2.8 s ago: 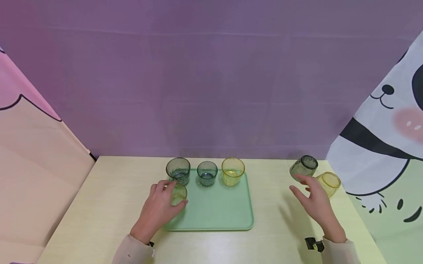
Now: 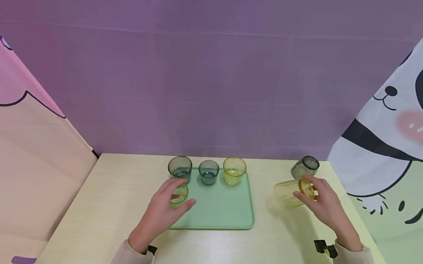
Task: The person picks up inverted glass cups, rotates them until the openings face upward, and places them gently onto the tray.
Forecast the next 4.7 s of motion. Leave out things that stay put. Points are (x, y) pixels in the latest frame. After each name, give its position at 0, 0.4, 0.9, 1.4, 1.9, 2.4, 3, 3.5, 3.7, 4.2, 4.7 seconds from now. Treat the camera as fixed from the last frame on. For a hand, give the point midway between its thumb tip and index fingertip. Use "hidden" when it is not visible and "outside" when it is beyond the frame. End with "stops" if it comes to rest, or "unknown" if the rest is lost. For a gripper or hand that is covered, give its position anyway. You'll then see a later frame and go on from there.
large yellow glass cup: (294, 193) (278, 196) (263, 199) (249, 200) (238, 202) (232, 203) (231, 203) (228, 200) (221, 199) (212, 195) (208, 194)
left hand: (187, 189) (191, 189) (193, 190) (198, 194) (205, 198) (210, 199) (211, 198) (211, 196) (210, 194) (208, 188) (206, 187)
right hand: (290, 183) (279, 187) (266, 191) (253, 192) (243, 195) (237, 195) (236, 196) (237, 195) (240, 195) (245, 193) (252, 190)

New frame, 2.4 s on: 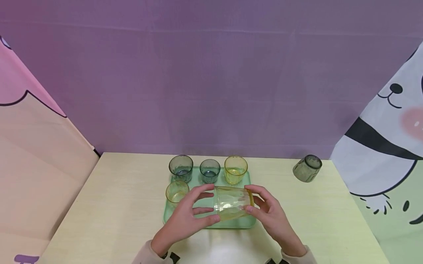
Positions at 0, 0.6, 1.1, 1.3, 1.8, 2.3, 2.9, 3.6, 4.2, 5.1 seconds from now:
large yellow glass cup: (233, 203) (232, 203) (229, 200) (222, 198) (213, 194) (209, 193) stops
dark gray glass cup: (307, 169) (307, 169) (307, 169) (307, 169) (307, 169) (307, 169) (307, 169) (306, 168) (305, 168) (299, 172)
left hand: (211, 199) (212, 198) (211, 195) (211, 193) (209, 188) (207, 186) stops
right hand: (239, 195) (237, 195) (239, 194) (242, 194) (246, 193) (253, 189) (274, 175) (298, 159) (299, 157) (295, 160)

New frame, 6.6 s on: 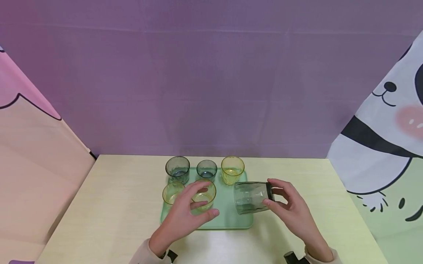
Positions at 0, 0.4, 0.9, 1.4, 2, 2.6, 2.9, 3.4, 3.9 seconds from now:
dark gray glass cup: (254, 197) (241, 200) (235, 201) (235, 202) (233, 196) (233, 191) stops
left hand: (209, 195) (213, 197) (214, 197) (214, 197) (218, 191) (228, 183) (231, 184) (233, 185) (235, 188)
right hand: (259, 189) (248, 193) (242, 193) (242, 194) (244, 191) (252, 189) (256, 189) (259, 191) (259, 193)

